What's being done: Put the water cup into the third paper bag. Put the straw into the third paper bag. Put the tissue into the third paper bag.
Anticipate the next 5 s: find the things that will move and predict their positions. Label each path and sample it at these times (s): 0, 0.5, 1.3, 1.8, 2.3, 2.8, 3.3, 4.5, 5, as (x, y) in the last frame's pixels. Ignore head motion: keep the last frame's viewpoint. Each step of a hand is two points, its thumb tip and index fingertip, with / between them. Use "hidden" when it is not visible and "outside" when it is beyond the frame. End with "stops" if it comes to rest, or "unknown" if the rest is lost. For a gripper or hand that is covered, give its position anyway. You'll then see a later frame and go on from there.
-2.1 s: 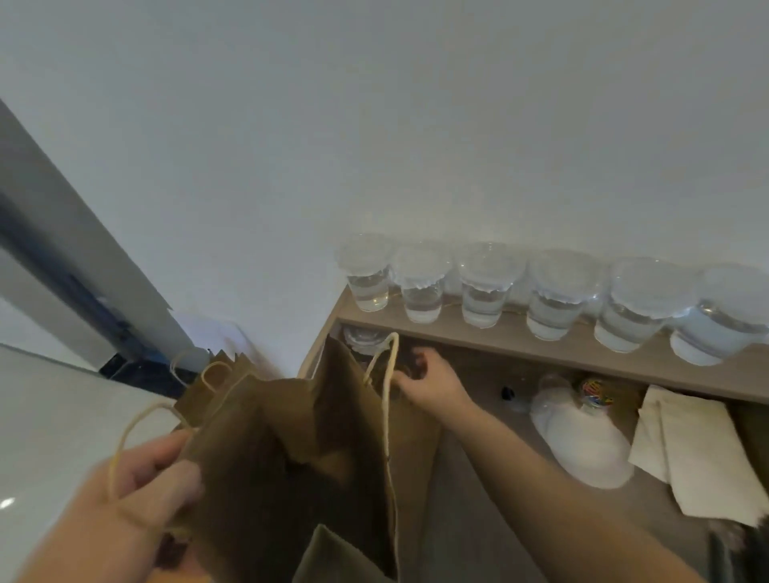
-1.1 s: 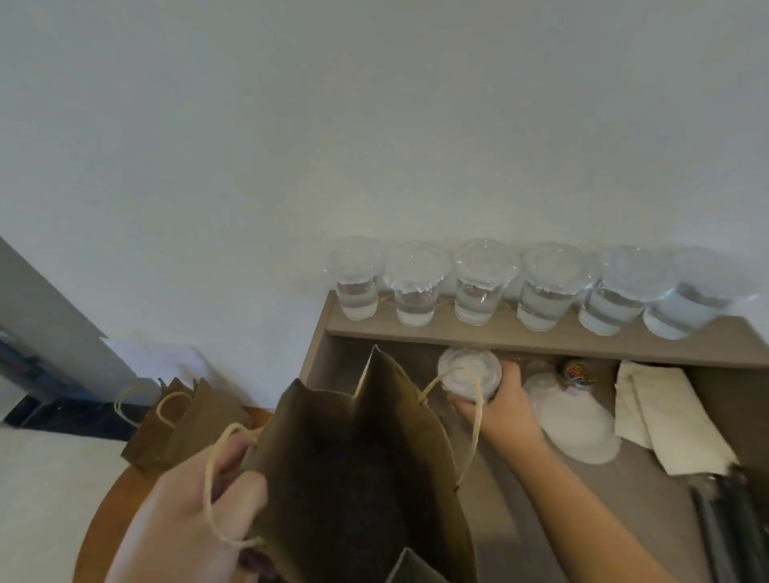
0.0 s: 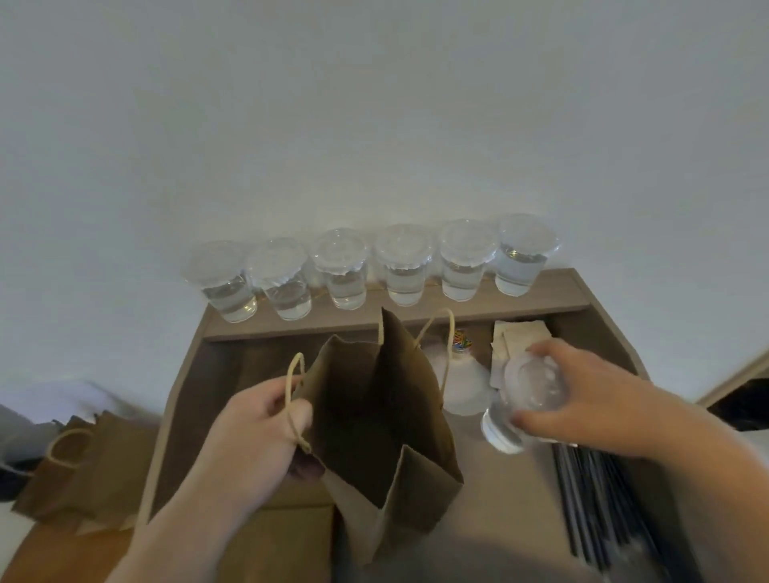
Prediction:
brown paper bag: (379, 439) (483, 477) (477, 495) (476, 466) (497, 462) (488, 453) (486, 445) (494, 431) (491, 431)
lidded clear water cup: (523, 399) (482, 341) (472, 430) (469, 458) stops
wrapped black straw: hidden hidden hidden (574, 489) (552, 465) (714, 300) (499, 360) stops
white tissue: (526, 337) (526, 337) (526, 337) (526, 337) (526, 337) (526, 337) (526, 337) (529, 346) (613, 296)
left hand: (305, 409)/(334, 410) (397, 426)/(412, 425) (394, 442)/(403, 427) (393, 431)/(400, 404) (397, 421)/(415, 397) (400, 422)/(404, 401) (388, 429)/(396, 401) (408, 441)/(395, 397) (412, 431)/(398, 397)
right hand: (494, 434)/(505, 352) (463, 416)/(466, 270) (455, 471)/(446, 441) (584, 373)/(579, 389) (546, 477)/(559, 484) (658, 318)/(663, 303) (640, 260)/(624, 233) (527, 371)/(531, 353) (647, 303)/(613, 317)

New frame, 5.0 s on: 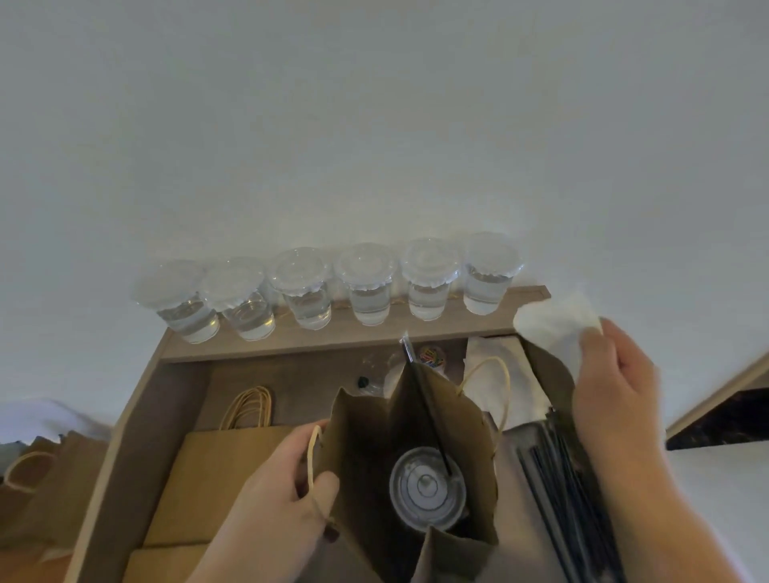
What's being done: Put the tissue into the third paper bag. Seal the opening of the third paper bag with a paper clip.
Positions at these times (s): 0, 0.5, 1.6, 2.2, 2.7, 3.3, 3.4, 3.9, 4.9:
brown paper bag: (411, 481) (407, 560) (372, 565) (379, 531) (415, 493) (431, 498) (432, 505) (440, 523) (399, 540)
lidded clear water cup: (428, 488) (428, 488) (428, 488) (428, 488) (426, 473) (433, 469) (431, 476) hidden hidden
wrapped black straw: (428, 406) (428, 406) (419, 388) hidden hidden hidden hidden hidden hidden
white tissue: (559, 327) (381, 505) hidden hidden hidden hidden hidden hidden hidden
left hand: (354, 468)/(343, 431) (346, 468)/(340, 438) (345, 483)/(346, 431) (302, 443)/(323, 393) (360, 485)/(371, 462) (382, 533)/(370, 506) (379, 530)/(374, 497) (410, 505)/(392, 445) (350, 498)/(354, 486)
right hand: (594, 334)/(562, 348) (433, 443)/(449, 486) (412, 392)/(416, 396) (458, 564)/(458, 582) outside/(461, 527) (479, 563)/(475, 527) (488, 556)/(481, 514) (478, 486)/(469, 468) (438, 481)/(427, 476)

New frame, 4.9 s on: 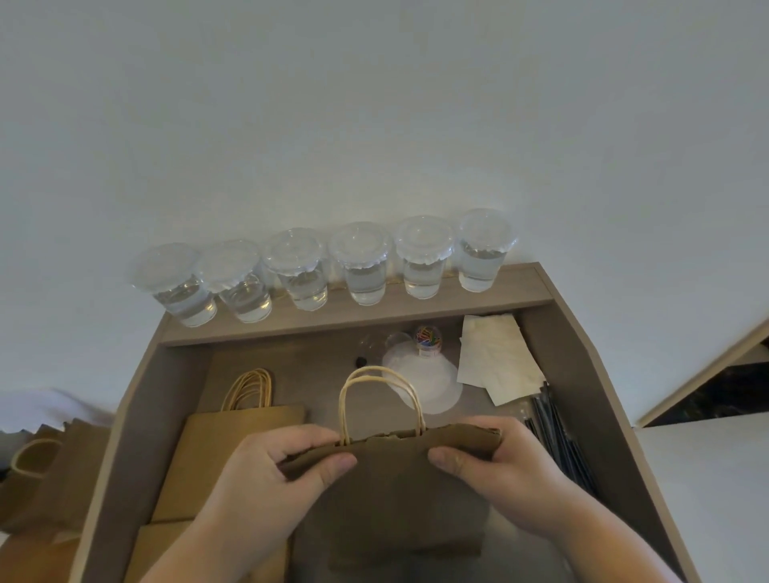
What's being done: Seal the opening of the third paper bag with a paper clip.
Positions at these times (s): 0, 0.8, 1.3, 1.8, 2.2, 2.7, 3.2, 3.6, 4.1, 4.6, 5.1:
brown paper bag: (396, 495) (370, 462) (363, 451) (368, 461) (371, 501) (386, 529) (376, 521) (361, 526) (359, 528) (356, 531) (347, 544)
lidded clear water cup: hidden hidden hidden hidden (371, 478) (369, 494) (368, 483) hidden hidden hidden hidden
small green paper clip: hidden hidden hidden hidden (391, 390) (366, 387) (382, 387) (370, 421) hidden hidden hidden
left hand: (349, 461)/(353, 451) (322, 457)/(328, 432) (325, 446)/(332, 427) (324, 466)/(332, 414) (311, 393)/(330, 389) (365, 390)/(372, 391) (322, 544)/(328, 401) (354, 455)/(349, 429) (358, 443)/(354, 447) (355, 445)/(357, 437) (332, 463)/(331, 462)
right hand: (434, 444)/(423, 441) (429, 338)/(426, 344) (429, 332)/(433, 344) (430, 343)/(431, 342) (396, 387)/(396, 390) (369, 387)/(367, 384) (385, 377)/(378, 380) (369, 405)/(372, 415) (356, 430)/(353, 434) (354, 429)/(355, 434) (345, 441)/(339, 446)

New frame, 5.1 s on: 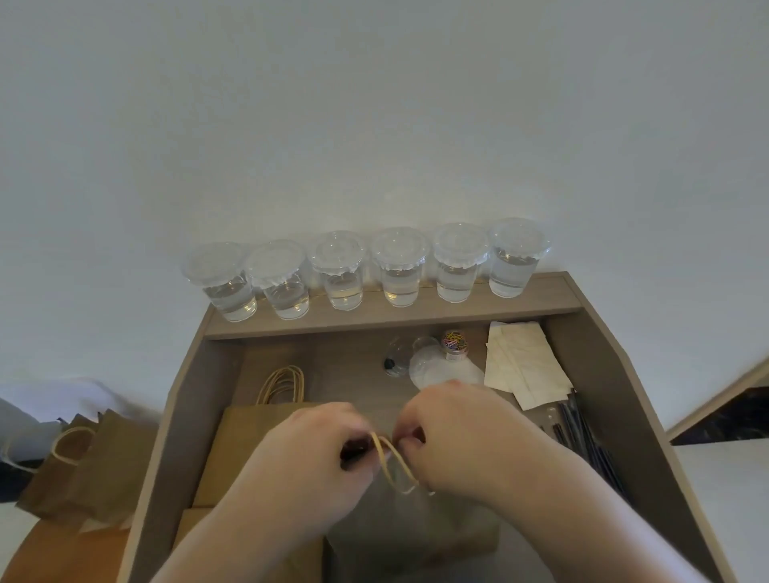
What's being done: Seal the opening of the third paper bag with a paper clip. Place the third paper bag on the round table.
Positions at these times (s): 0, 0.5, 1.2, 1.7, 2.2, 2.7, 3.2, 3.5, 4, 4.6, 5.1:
brown paper bag: (408, 517) (405, 512) (442, 504) outside hidden hidden outside outside (50, 492) (132, 455) (148, 460)
small green paper clip: hidden hidden (440, 439) outside hidden hidden outside hidden hidden hidden hidden
left hand: (387, 446)/(381, 447) (392, 447)/(394, 445) (378, 457)/(383, 438) outside unknown
right hand: (396, 427)/(388, 433) (390, 434)/(409, 443) (495, 438)/(483, 443) outside unknown

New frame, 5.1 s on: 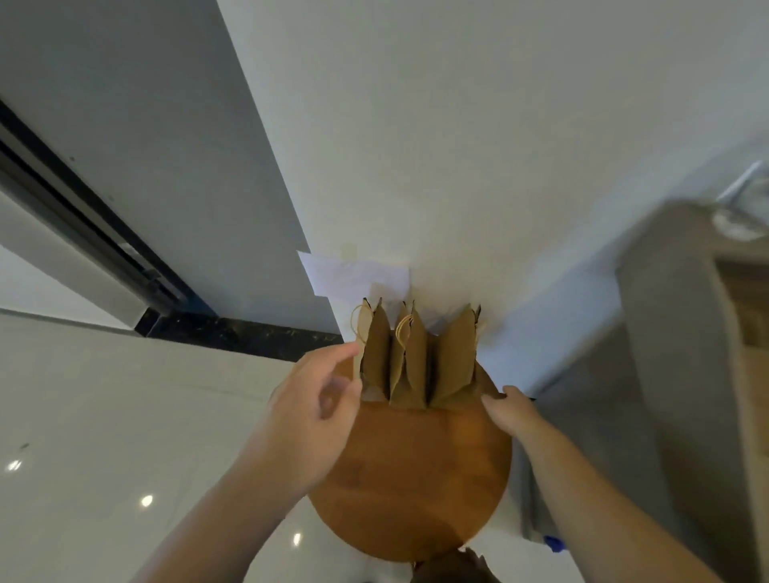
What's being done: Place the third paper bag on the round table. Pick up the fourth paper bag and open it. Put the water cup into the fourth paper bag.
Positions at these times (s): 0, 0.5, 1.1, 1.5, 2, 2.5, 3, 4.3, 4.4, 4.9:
left hand: (362, 384)/(366, 344) outside/(534, 473) outside outside outside outside outside outside outside outside
right hand: (486, 393)/(506, 386) outside outside outside outside outside outside outside outside outside

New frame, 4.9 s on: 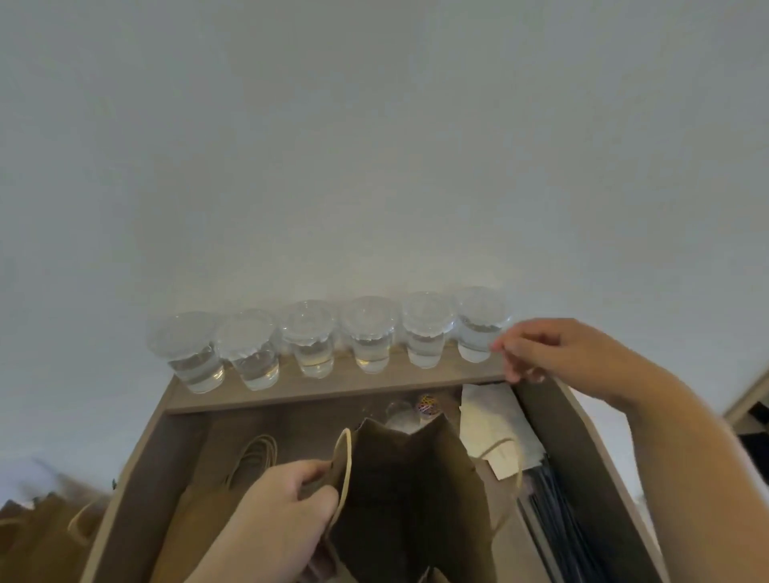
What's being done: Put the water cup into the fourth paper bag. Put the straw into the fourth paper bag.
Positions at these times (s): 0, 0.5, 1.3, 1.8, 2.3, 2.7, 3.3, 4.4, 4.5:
brown paper bag: (415, 505) (416, 505) (423, 573) (415, 575) (394, 533) (397, 528) (408, 536) (383, 553) (392, 547)
lidded clear water cup: (479, 323) (481, 324) (400, 488) (398, 518) (397, 542) stops
wrapped black straw: hidden hidden hidden hidden (542, 574) (543, 564) (449, 405) hidden hidden
left hand: (339, 494)/(364, 479) (332, 495)/(358, 483) (341, 508)/(360, 487) (339, 526)/(352, 503) (337, 509)/(340, 491) (359, 509)/(361, 482) (356, 511)/(355, 479) (348, 458)/(351, 406) (356, 463)/(362, 413)
right hand: (499, 337)/(489, 340) (457, 323)/(485, 281) (386, 547)/(381, 438) (394, 579)/(380, 508) (530, 411)/(522, 427) (535, 539)/(534, 542) (454, 400)/(460, 394) (427, 572)/(448, 537) (444, 563)/(459, 579)

